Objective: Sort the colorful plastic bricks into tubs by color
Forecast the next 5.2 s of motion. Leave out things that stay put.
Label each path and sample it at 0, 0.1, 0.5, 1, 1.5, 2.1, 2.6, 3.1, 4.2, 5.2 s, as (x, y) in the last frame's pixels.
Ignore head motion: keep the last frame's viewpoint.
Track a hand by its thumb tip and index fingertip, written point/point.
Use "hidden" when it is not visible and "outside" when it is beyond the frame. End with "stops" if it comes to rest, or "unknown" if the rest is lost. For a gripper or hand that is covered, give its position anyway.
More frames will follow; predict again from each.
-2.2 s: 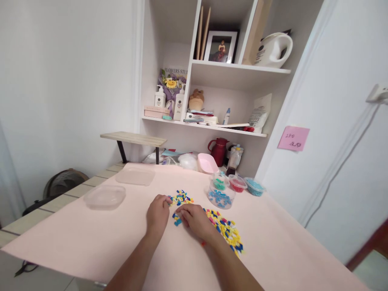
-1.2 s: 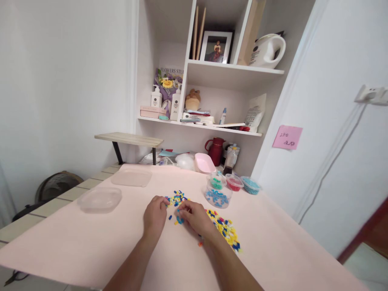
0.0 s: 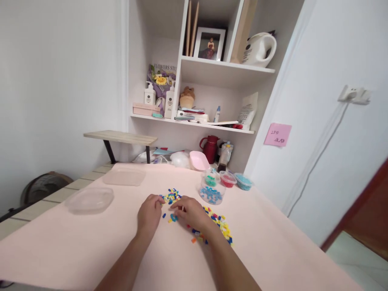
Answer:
light blue brick: (173, 217) (174, 217) (178, 214) (179, 202) hidden hidden hidden hidden hidden hidden
light blue brick: hidden hidden hidden (173, 220) (173, 220) (173, 219) (173, 218) (198, 184) hidden hidden
light blue brick: hidden hidden (169, 218) (169, 218) (169, 218) (169, 218) (169, 218) (169, 218) (168, 217) (204, 186)
right hand: (178, 212)/(171, 210) (179, 216)/(169, 213) (183, 218)/(178, 215) (183, 206)/(179, 206) (216, 183)/(215, 177) (175, 223)/(166, 215) (177, 222)/(170, 220) (200, 186)/(196, 184) (167, 220)/(169, 221) (207, 184)/(201, 181)

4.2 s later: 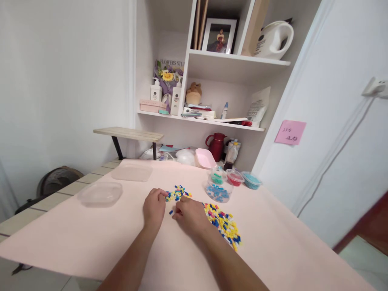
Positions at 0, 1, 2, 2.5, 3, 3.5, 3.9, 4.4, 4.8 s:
light blue brick: (175, 213) (211, 183) hidden hidden hidden hidden hidden hidden hidden
light blue brick: hidden hidden hidden hidden hidden hidden (176, 197) (180, 200) (179, 205)
right hand: (174, 216)/(177, 216) (214, 181)/(208, 178) (188, 210)/(178, 205) (186, 211)/(176, 208) (181, 206)/(180, 212) (189, 215)/(184, 217) (189, 206)/(178, 199) (188, 202)/(181, 200) (184, 206)/(176, 205)

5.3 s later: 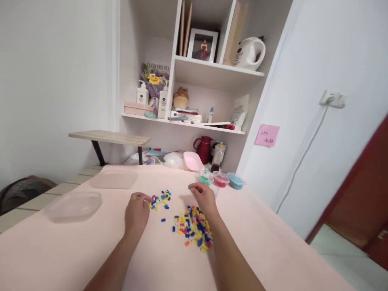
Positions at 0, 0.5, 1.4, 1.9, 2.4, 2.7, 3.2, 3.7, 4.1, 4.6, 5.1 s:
light blue brick: hidden hidden hidden (169, 211) (168, 212) (167, 213) (209, 184) hidden hidden hidden hidden
light blue brick: hidden hidden (160, 212) (160, 212) (160, 212) (160, 212) (160, 212) (160, 212) (160, 212) (166, 212) (210, 180)
left hand: (141, 203)/(151, 202) (141, 204)/(150, 203) (149, 206)/(157, 208) (146, 205)/(155, 207) (145, 205)/(154, 207) (145, 205)/(154, 207) (145, 204)/(155, 205) (152, 210)/(163, 213) (142, 204)/(150, 205) (141, 205)/(150, 205) (144, 208)/(152, 196)
right hand: (193, 189)/(189, 188) (213, 183)/(210, 179) (172, 211)/(165, 206) (176, 213)/(168, 212) (177, 208)/(172, 208) (170, 214)/(166, 212) (210, 183)/(209, 181) (170, 210)/(162, 210) (167, 211)/(161, 211) (172, 212)/(167, 212) (212, 180)/(210, 178)

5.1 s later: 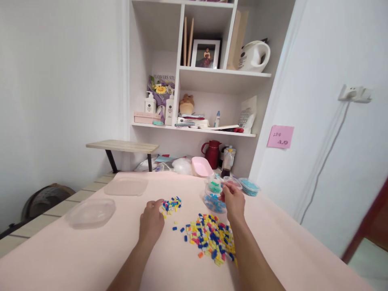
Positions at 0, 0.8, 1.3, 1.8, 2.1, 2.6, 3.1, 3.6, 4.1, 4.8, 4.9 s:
left hand: (156, 215)/(164, 202) (158, 218)/(170, 208) (160, 220)/(171, 207) (159, 215)/(170, 214) (155, 215)/(165, 208) (160, 216)/(170, 212) (157, 212)/(164, 213) (154, 210)/(162, 205) (145, 209)/(154, 198) (151, 195)/(156, 195) (151, 196)/(156, 195)
right hand: (223, 185)/(222, 183) (181, 218)/(173, 209) (185, 210)/(178, 207) (182, 216)/(172, 215) (182, 215)/(174, 209) (182, 215)/(174, 214) (182, 215)/(175, 216) (188, 207)/(179, 205) (191, 198)/(183, 200) (177, 212)/(175, 214) (179, 213)/(175, 214)

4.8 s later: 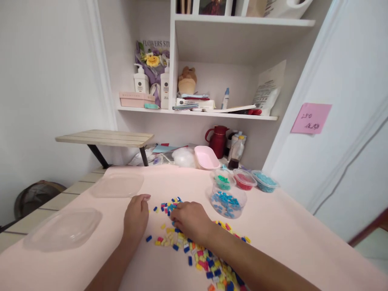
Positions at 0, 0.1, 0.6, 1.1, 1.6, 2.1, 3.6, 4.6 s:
light blue brick: (172, 209) (171, 208) (223, 175) hidden hidden hidden hidden hidden
left hand: (143, 200)/(149, 198) (142, 201)/(150, 198) (143, 202)/(151, 199) (144, 200)/(151, 198) (145, 202)/(152, 199) (145, 201)/(153, 199) (149, 203)/(153, 202) (157, 207)/(168, 201)
right hand: (176, 221)/(173, 223) (178, 221)/(173, 223) (226, 179)/(223, 179) (239, 181)/(232, 183) (193, 200)/(184, 198) (184, 204)/(181, 203) (264, 227)/(253, 222) (181, 208)/(171, 203)

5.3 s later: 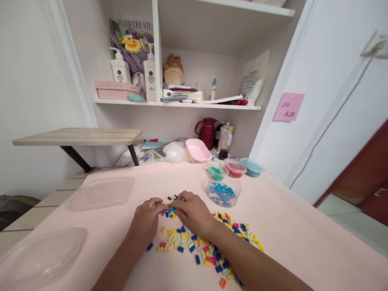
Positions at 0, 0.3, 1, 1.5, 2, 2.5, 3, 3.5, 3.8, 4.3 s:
light blue brick: hidden (178, 211) (192, 192) hidden hidden hidden hidden hidden hidden hidden
light blue brick: hidden hidden (181, 211) (181, 211) (181, 211) (176, 210) (185, 202) (229, 167) hidden hidden
left hand: (154, 214)/(170, 208) (154, 212)/(168, 208) (152, 207)/(161, 205) (152, 206)/(163, 204) (153, 207)/(163, 205) (153, 208)/(164, 206) (154, 206)/(162, 204) (154, 205)/(160, 203) (155, 205)/(161, 203) (153, 212)/(166, 211)
right hand: (180, 212)/(170, 207) (182, 212)/(173, 212) (192, 189)/(192, 189) (190, 192)/(186, 196) (190, 204)/(187, 208) (185, 209)/(176, 207) (190, 202)/(181, 201) (231, 171)/(224, 168) (223, 169)/(216, 170) (197, 205)/(188, 208)

